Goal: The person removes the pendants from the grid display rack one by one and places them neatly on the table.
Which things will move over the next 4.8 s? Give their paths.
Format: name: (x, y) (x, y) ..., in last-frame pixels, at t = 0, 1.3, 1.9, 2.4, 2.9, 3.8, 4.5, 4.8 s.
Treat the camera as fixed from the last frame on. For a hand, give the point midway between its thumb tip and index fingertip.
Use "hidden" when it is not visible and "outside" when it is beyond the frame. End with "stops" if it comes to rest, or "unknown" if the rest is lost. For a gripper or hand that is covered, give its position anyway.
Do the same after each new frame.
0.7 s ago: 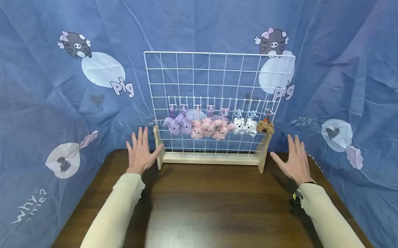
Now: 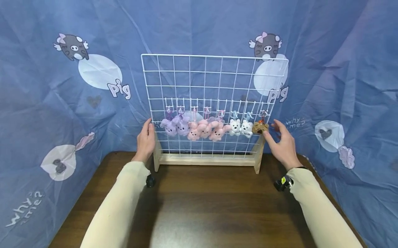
brown plush pendant: (260, 128) (259, 134) (259, 136) (262, 138) (261, 140) (254, 164) (253, 181) (251, 187)
left hand: (152, 121) (153, 128) stops
right hand: (264, 126) (258, 121) (257, 124) (260, 123) (259, 124) (249, 147) (246, 164) (244, 170)

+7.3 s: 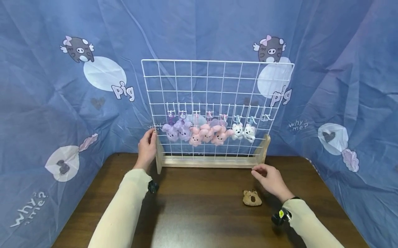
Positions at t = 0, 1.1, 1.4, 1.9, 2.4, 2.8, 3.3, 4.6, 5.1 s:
white plush bear pendant: (249, 133) (249, 133) (249, 133) (247, 133) (247, 134) (247, 134) (247, 134) (248, 141) (245, 146)
right hand: (248, 168) (251, 131) (248, 130) (246, 129) (245, 128) (245, 127) (246, 126) (248, 130) (245, 134)

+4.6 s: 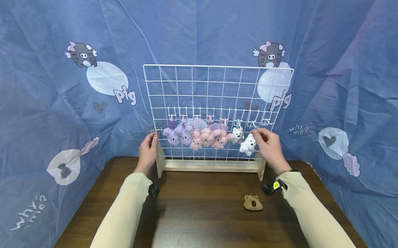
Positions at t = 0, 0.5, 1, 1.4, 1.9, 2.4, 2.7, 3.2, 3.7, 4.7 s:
white plush bear pendant: (248, 145) (245, 150) (239, 163) (234, 173) (233, 185) (232, 194) (230, 198) (230, 200) stops
right hand: (249, 134) (245, 138) (236, 149) (230, 161) (227, 172) (227, 181) (226, 184) (225, 187) (224, 187) (225, 181)

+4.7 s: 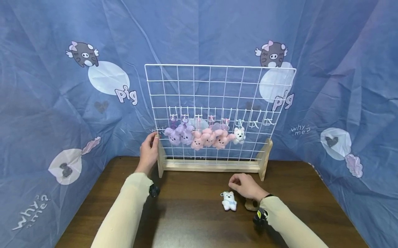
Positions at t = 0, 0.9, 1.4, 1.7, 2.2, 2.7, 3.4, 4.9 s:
white plush bear pendant: (239, 136) (239, 136) (239, 136) (239, 136) (238, 135) (237, 136) (237, 137) (237, 144)
right hand: (226, 181) (241, 144) (241, 137) (240, 135) (238, 134) (237, 133) (236, 132) (234, 132)

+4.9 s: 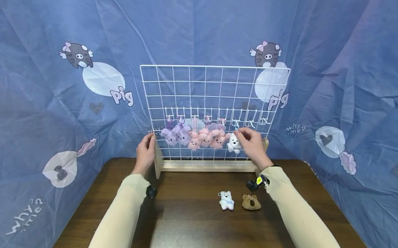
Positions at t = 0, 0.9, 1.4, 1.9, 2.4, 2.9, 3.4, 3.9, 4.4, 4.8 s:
white plush bear pendant: (234, 143) (234, 146) (229, 151) (222, 158) (216, 163) (211, 171) (207, 180) (205, 187) (206, 197) (206, 200)
right hand: (231, 132) (232, 133) (227, 138) (220, 144) (216, 151) (211, 159) (207, 167) (204, 175) (204, 183) (204, 185)

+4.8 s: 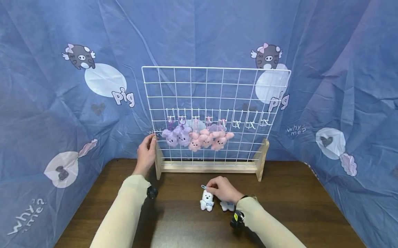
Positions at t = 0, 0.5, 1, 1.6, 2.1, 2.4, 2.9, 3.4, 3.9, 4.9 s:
right hand: (204, 186) (203, 187) (202, 186) (205, 179) (214, 161) (219, 151) (223, 143) (224, 139) (224, 137) (220, 135)

